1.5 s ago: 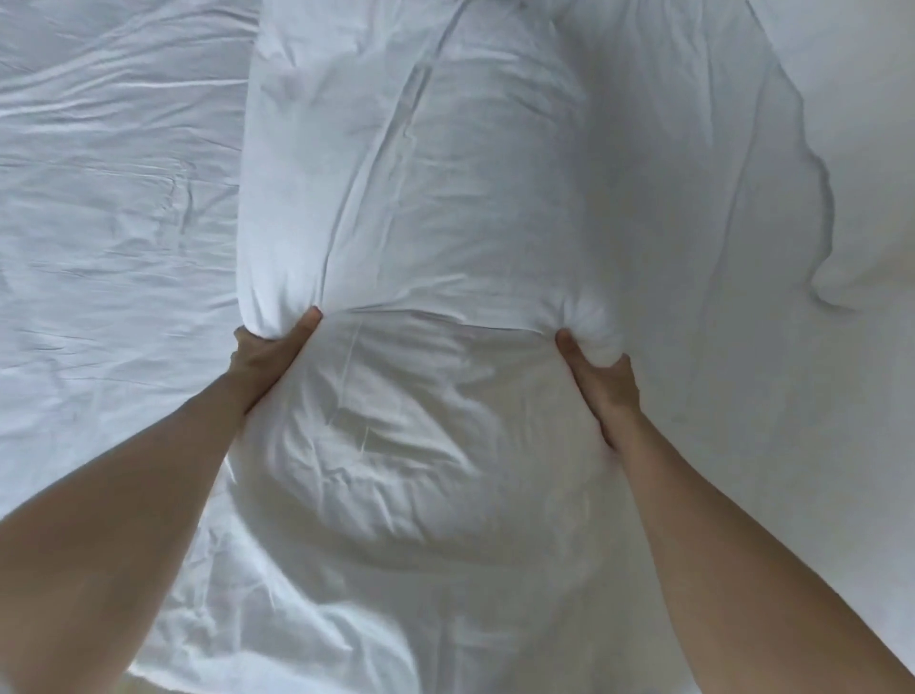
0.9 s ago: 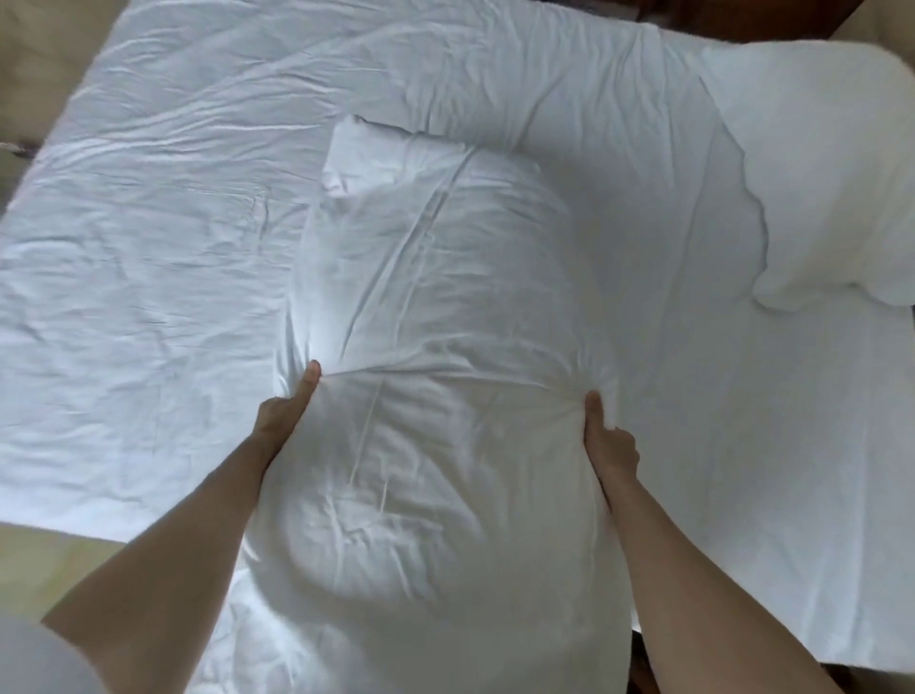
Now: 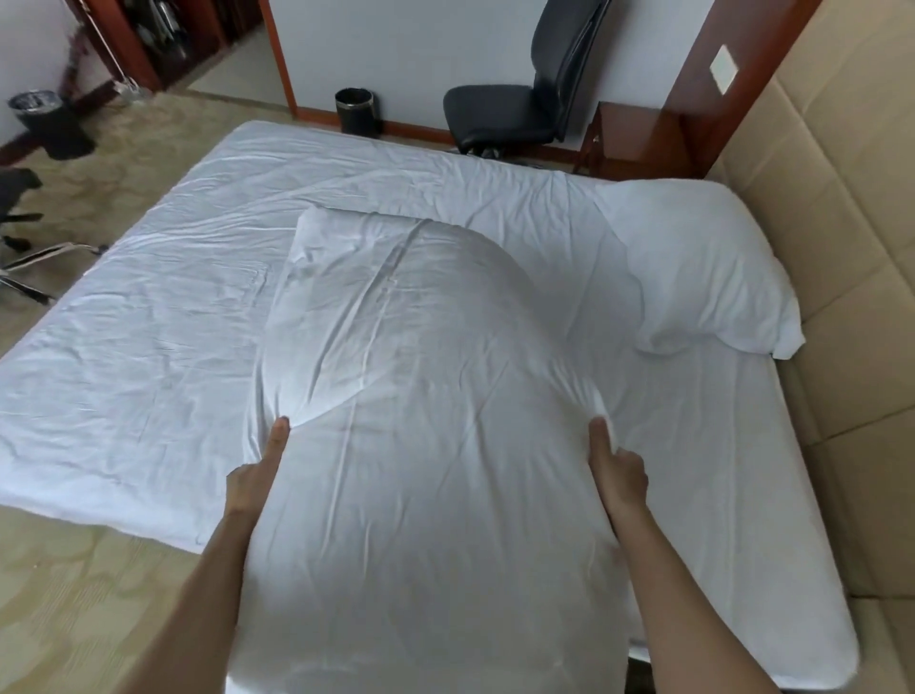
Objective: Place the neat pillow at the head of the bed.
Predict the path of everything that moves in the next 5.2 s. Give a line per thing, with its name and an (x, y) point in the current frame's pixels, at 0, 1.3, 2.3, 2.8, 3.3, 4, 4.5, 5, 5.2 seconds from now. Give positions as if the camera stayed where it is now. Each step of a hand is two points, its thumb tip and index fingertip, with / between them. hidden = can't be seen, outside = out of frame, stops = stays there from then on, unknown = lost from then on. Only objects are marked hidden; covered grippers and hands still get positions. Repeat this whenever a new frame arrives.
white pillow: (432, 451) (685, 480) (773, 447) stops
left hand: (286, 424)/(279, 468) (598, 391)/(592, 432) (796, 482)/(798, 430) (743, 551)/(836, 518) (762, 486)/(823, 478) (684, 361)/(726, 326) (672, 383)/(716, 340) (692, 332)/(701, 305) (678, 315)/(678, 299)
right hand: (601, 415)/(587, 461) outside (870, 553)/outside (827, 589)/(913, 548) (815, 536)/(876, 543) (732, 402)/(792, 373) (702, 409)/(781, 380) (734, 358)/(781, 344) (708, 350)/(763, 325)

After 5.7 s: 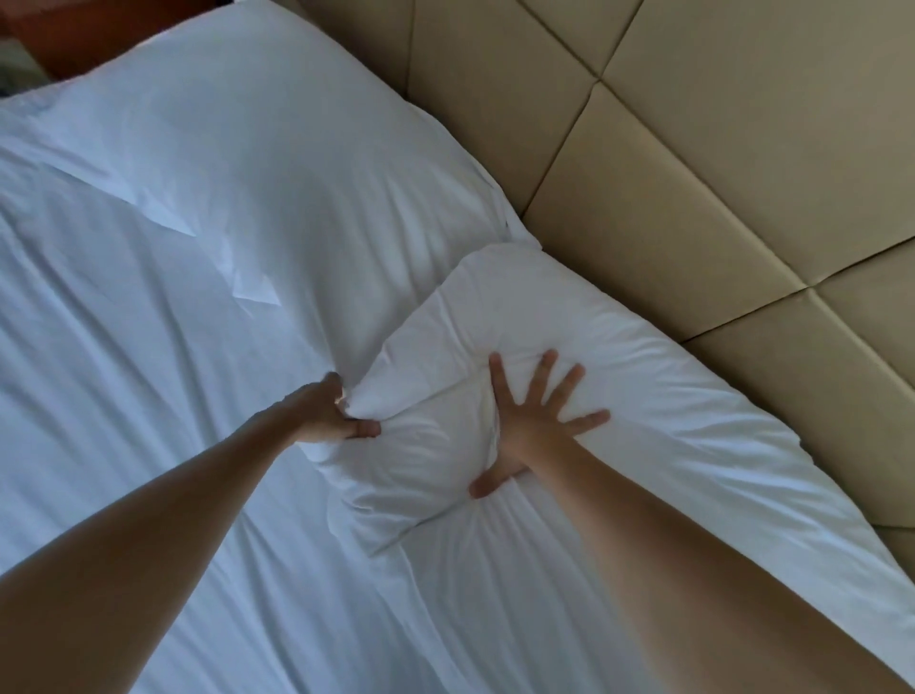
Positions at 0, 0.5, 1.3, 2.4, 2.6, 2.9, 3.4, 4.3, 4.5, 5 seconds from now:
white pillow: (286, 179) (296, 181) (209, 360) (236, 612) (266, 580) (277, 571) outside (770, 599) stops
left hand: (382, 429)/(339, 393) (351, 293)/(329, 310) (194, 526)/(225, 511) outside outside outside unknown
right hand: (466, 499)/(501, 350) (464, 487)/(500, 350) (461, 526)/(502, 445) outside outside outside unknown

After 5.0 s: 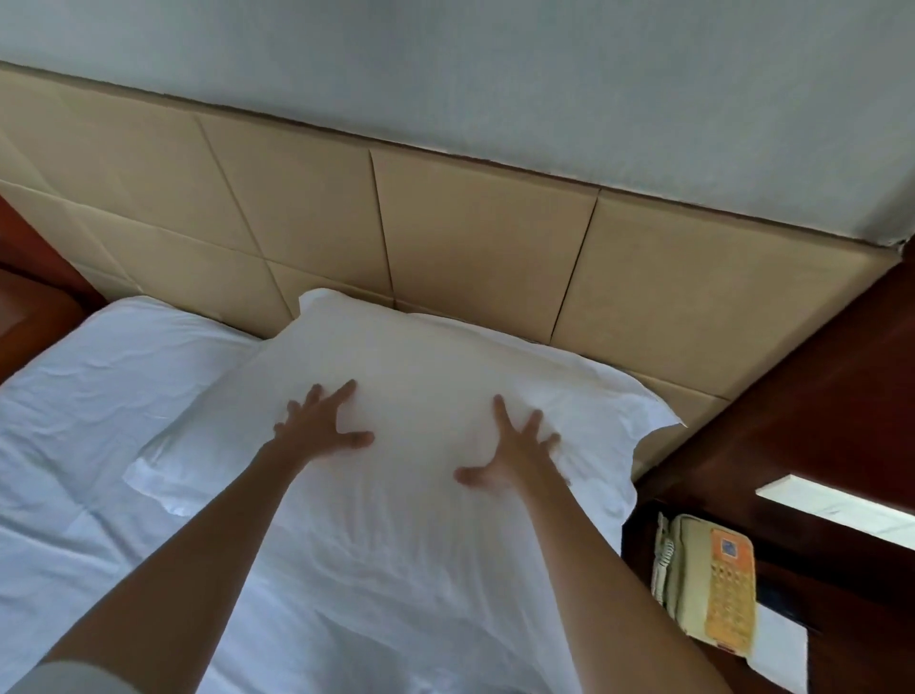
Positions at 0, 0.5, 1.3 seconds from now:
left hand: (375, 435)/(349, 380) (399, 467)/(379, 407) (348, 462)/(380, 375)
right hand: (453, 474)/(499, 394) (451, 494)/(503, 408) (495, 506)/(480, 396)

